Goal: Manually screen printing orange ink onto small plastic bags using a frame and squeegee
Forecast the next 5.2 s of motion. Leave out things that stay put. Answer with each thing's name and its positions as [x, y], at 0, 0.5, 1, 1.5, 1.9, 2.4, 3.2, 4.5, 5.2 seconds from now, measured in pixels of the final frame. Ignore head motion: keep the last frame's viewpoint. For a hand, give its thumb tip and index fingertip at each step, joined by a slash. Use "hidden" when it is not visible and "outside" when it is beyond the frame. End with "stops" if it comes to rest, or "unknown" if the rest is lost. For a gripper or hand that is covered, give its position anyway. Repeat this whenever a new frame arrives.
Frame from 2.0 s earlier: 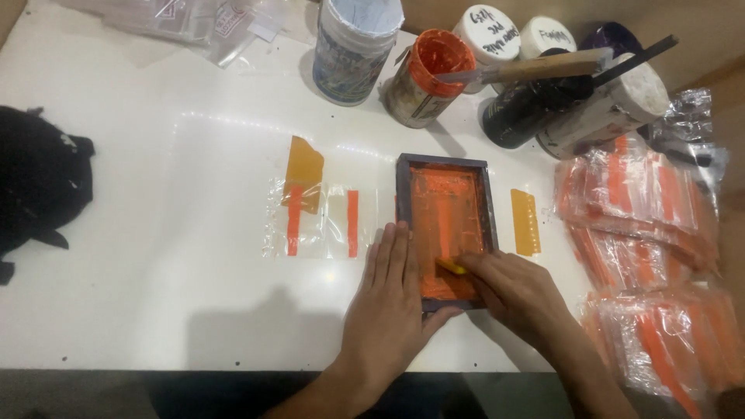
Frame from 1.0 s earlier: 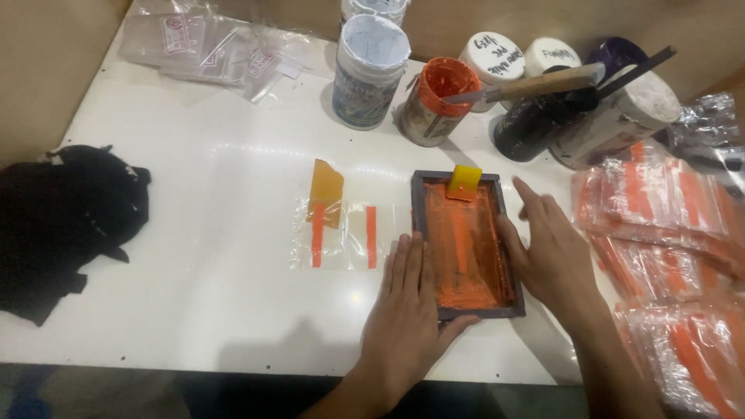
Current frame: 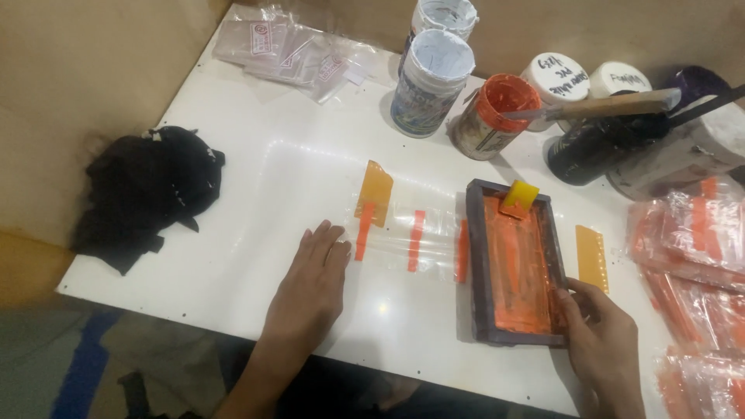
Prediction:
screen printing frame: [518, 264] [582, 259] [374, 279] [270, 239] [264, 211] [252, 210] [271, 208] stops
orange-striped plastic bag strip: [428, 244] [428, 244] [428, 244] [428, 244] [428, 244] [481, 245] [505, 256] [645, 335] outside
left hand: [333, 266]/[347, 252] [349, 265]/[349, 242] [326, 320]/[302, 343] [211, 279]/[195, 311] [209, 244]/[192, 271] [214, 244]/[185, 266] [365, 213]/[385, 219] [470, 268]/[474, 261] [722, 203]/[729, 190]
right hand: [562, 292]/[563, 286] [623, 303]/[628, 294] [429, 305]/[433, 286] [393, 312]/[410, 260] [568, 269]/[566, 253] [547, 266]/[545, 264] [605, 244]/[613, 240] [708, 376]/[700, 365] outside

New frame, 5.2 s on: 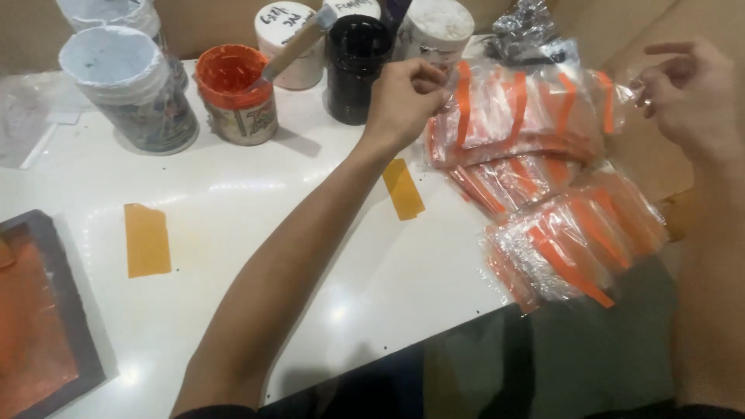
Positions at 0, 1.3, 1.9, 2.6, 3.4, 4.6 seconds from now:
orange-striped plastic bag strip: [538, 102] [504, 126] hidden hidden hidden hidden
left hand: [446, 98]/[447, 83] [294, 313]/[298, 283] outside outside outside outside
right hand: [653, 72]/[646, 54] [309, 282]/[296, 247] [202, 325]/[183, 303] [207, 327]/[184, 305] [212, 324]/[191, 310] [216, 327]/[190, 311]

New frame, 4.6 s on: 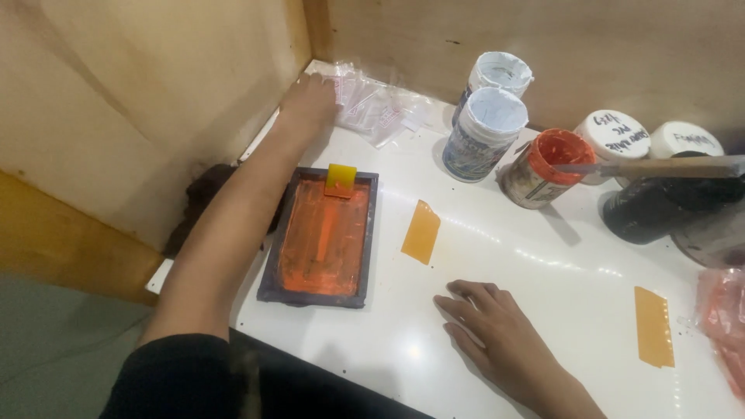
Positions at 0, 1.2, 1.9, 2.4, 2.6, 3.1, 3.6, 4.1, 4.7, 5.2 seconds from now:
clear plastic bag strip: hidden hidden [384, 85] [333, 47] [318, 58] [309, 83] [319, 48] [361, 115] [407, 268] [548, 316]
flat whitish packet of bags: hidden [315, 62] [287, 67] stops
left hand: [339, 106]/[328, 87] [291, 85]/[295, 79] [364, 85]/[375, 75] [334, 19]/[334, 9] [317, 29]/[309, 31] [312, 50]/[317, 54] [302, 4]/[300, 3] [390, 49]/[389, 56] [411, 184]/[416, 177] [465, 244]/[453, 251]
right hand: [450, 329]/[437, 304] [451, 327]/[436, 301] [451, 327]/[437, 301] [452, 327]/[438, 301] [451, 327]/[436, 301] [449, 330]/[435, 304] [449, 325]/[436, 303] [438, 239]/[448, 195] [477, 263]/[483, 264] [605, 306]/[595, 280]

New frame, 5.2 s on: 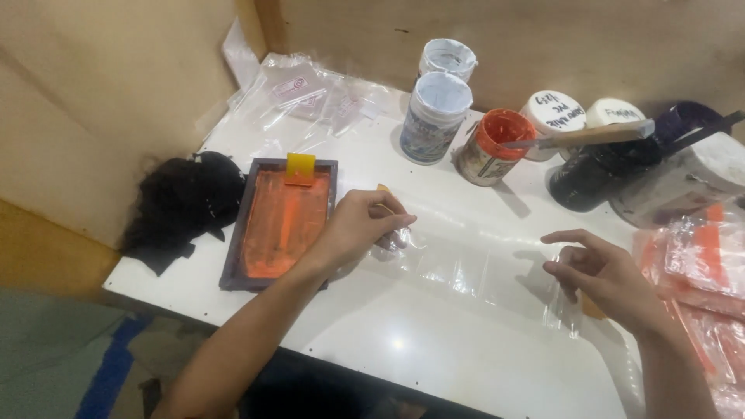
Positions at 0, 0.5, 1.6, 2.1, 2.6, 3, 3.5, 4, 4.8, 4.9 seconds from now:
clear plastic bag strip: [477, 268] [480, 248] [454, 255] [444, 255] [459, 249] [459, 249] [463, 253] [444, 249] [442, 297] [417, 335]
plain black rag: [175, 215] [175, 215] [175, 200] [103, 134] [7, 158] [478, 317] [486, 277] [505, 290] [526, 334] [537, 350]
left hand: [416, 219]/[405, 226] [409, 224]/[407, 213] [203, 209]/[179, 173] outside/[8, 67] outside [465, 320]/[489, 290] [431, 311]/[421, 264] [425, 306]/[416, 255] [434, 311]/[418, 327] [428, 284]/[413, 314]
right hand: [548, 267]/[540, 246] [553, 258]/[546, 236] [538, 264]/[548, 287] [528, 265]/[540, 288] [517, 270]/[512, 256] [503, 401]/[502, 301] [460, 290]/[441, 256] [490, 351]/[485, 332] [528, 352]/[532, 357] [568, 368]/[578, 381]

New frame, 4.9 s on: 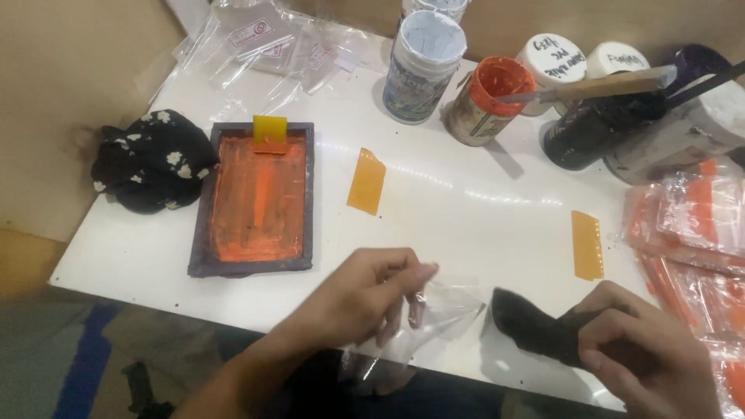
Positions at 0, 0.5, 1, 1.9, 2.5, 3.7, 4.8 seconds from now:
clear plastic bag strip: [419, 326] [402, 320] [480, 400] [481, 307] [455, 313] [424, 291] [441, 303]
plain black rag: [541, 328] [484, 288] [570, 387] [515, 293] [494, 257] [390, 218] hidden
left hand: [429, 268]/[413, 301] [378, 280]/[364, 282] [553, 366]/[544, 350] [434, 321]/[424, 295] [429, 328]/[412, 285] [368, 309]/[361, 307] [366, 396]/[390, 366]
right hand: [575, 348]/[585, 360] [519, 296]/[496, 277] [529, 418]/[539, 403] unknown

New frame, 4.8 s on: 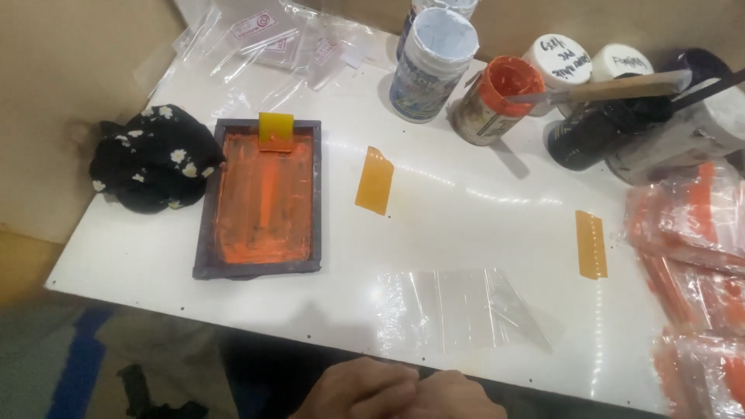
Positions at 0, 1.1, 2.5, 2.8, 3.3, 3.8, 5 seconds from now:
screen printing frame: [261, 198] [261, 198] [261, 198] [261, 198] [261, 198] [261, 198] [289, 189]
clear plastic bag strip: [463, 310] [463, 310] [468, 283] [470, 250] stops
plain black rag: hidden [524, 329] [105, 199] stops
left hand: [388, 401]/[410, 369] [446, 376]/[446, 304] [425, 305]/[401, 258] [417, 260]/[398, 214] [415, 259]/[397, 219] [411, 260]/[395, 223] [230, 229]/[224, 205]
right hand: [456, 395]/[432, 388] [530, 343]/[534, 331] [562, 303]/[565, 277] [548, 288]/[555, 259] [545, 286]/[561, 256] [547, 287]/[559, 257] [542, 286]/[566, 256]

